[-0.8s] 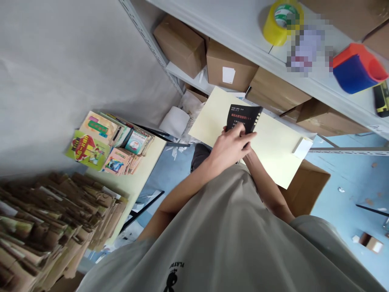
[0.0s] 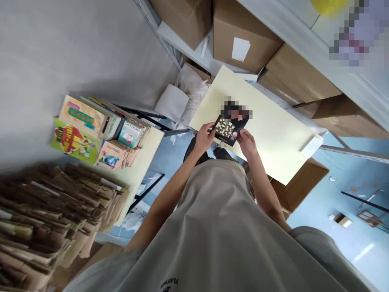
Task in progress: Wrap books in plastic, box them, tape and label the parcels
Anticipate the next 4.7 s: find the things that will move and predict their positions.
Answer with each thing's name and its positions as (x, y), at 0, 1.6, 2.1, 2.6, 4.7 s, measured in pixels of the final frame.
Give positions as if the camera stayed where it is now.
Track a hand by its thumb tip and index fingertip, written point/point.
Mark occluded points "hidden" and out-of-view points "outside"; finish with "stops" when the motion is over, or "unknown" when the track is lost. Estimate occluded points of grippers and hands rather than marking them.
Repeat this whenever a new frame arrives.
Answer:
black crossword book: (230, 125) hidden hidden (227, 103) (227, 103)
translucent white wrapping sheet: hidden (188, 84) (190, 88) (162, 84) (288, 135)
left hand: (215, 129)/(216, 123) (203, 106)/(203, 104) (196, 103)/(194, 104) (171, 96)/(174, 96) (255, 144)/(280, 136)
right hand: (239, 129)/(241, 132) (195, 85)/(198, 94) (201, 93)/(207, 91) (170, 77)/(180, 84) outside/(357, 106)

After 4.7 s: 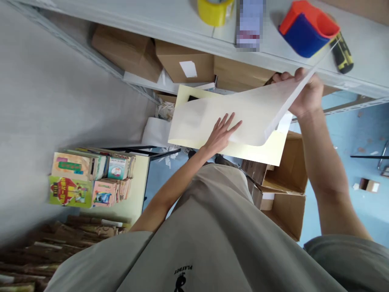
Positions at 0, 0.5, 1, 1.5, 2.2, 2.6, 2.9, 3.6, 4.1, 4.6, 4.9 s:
black crossword book: (194, 108) (194, 108) (194, 108) (194, 108) (195, 114) (203, 88) (235, 119) (241, 137) stops
translucent white wrapping sheet: (234, 116) (237, 130) (229, 134) (219, 130) (220, 130) (220, 130) (229, 129) (232, 136) (226, 133) (225, 131) (224, 128)
left hand: (223, 136)/(241, 121) (228, 144)/(238, 132) (217, 147)/(211, 131) (210, 141)/(211, 133) (192, 111)/(188, 107) (199, 94)/(194, 94) (227, 112)/(220, 116) (237, 131)/(232, 132) (238, 129)/(232, 131) (236, 128)/(231, 131) (235, 130)/(231, 131)
right hand: (296, 62)/(277, 72) (280, 124)/(275, 128) (261, 141)/(264, 143) (236, 134)/(235, 136) unknown

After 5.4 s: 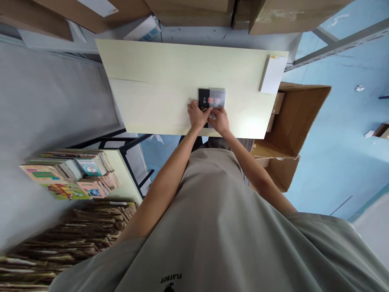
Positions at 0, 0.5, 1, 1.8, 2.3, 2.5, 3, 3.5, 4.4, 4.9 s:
black crossword book: (211, 104) (212, 107) (214, 102) (192, 104) (189, 107) (190, 107) (195, 108) stops
translucent white wrapping sheet: (182, 107) (182, 105) (187, 105) (187, 106) (186, 107) (187, 108) (193, 108) stops
yellow and black utility knife: hidden hidden hidden hidden hidden hidden hidden hidden (208, 81) (189, 111)
left hand: (214, 105)/(201, 102) (208, 105)/(200, 103) (222, 124)/(213, 114) (195, 122)/(198, 126) (196, 124)/(195, 134) (182, 118)/(182, 120) (186, 111)/(186, 105) (277, 15)/outside (182, 106)/(184, 98) (182, 107)/(185, 101)
right hand: (207, 115)/(209, 114) (218, 105)/(221, 109) (217, 107)/(223, 100) unknown

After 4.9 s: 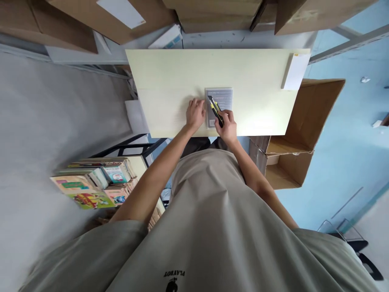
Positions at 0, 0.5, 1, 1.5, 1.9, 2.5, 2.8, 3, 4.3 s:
yellow and black utility knife: (216, 111) (208, 103) (206, 102) (207, 104) (207, 109) (209, 119) (209, 125) (209, 128) (243, 127)
left hand: (205, 109)/(207, 103) (205, 107)/(207, 96) (204, 105)/(208, 94) (203, 104)/(208, 95) (204, 104)/(208, 95) (207, 105)/(208, 96) (205, 106)/(207, 96) (206, 107)/(208, 95) (212, 107)/(212, 89)
right hand: (217, 118)/(216, 112) (209, 112)/(211, 98) (206, 109)/(209, 93) (204, 110)/(209, 96) (205, 118)/(208, 104) (211, 129)/(209, 115) (212, 134)/(208, 120) (212, 137)/(208, 122) (241, 134)/(243, 120)

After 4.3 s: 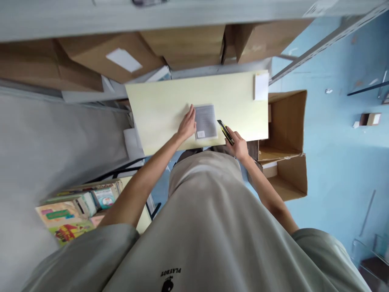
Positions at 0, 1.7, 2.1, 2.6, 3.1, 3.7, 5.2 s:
black crossword book: (205, 122) (208, 122) (207, 121) (200, 106) (193, 94) (185, 79) (169, 116)
translucent white wrapping sheet: (205, 122) (209, 123) (207, 121) (199, 105) (191, 93) (184, 78) (166, 117)
yellow and black utility knife: (226, 133) outside stops
left hand: (198, 121)/(196, 107) (206, 133)/(200, 126) (208, 133)/(204, 128) (174, 108)/(187, 109) (170, 100)/(177, 100) (209, 109)/(206, 102) (149, 115)/(160, 119)
right hand: (226, 139)/(226, 127) (216, 124)/(216, 123) (207, 125)/(209, 126) (201, 116)/(202, 113) (197, 105)/(198, 101) (188, 83)/(194, 93) (176, 117)/(184, 111)

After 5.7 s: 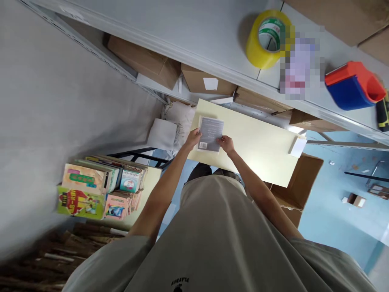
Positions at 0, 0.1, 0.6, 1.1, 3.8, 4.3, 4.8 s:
black crossword book: (210, 134) (209, 129) (211, 125) (211, 125) (211, 125) (211, 125) hidden
translucent white wrapping sheet: (210, 134) (208, 129) (211, 125) (211, 125) (211, 125) (211, 125) hidden
left hand: (206, 132)/(204, 133) (204, 129)/(203, 127) (198, 132)/(197, 129) (215, 178)/(185, 147) unknown
right hand: (214, 137)/(217, 139) (212, 134)/(215, 136) (213, 132)/(215, 133) (207, 148)/(187, 151) outside (134, 264)/(136, 221) (265, 193)/(267, 177)

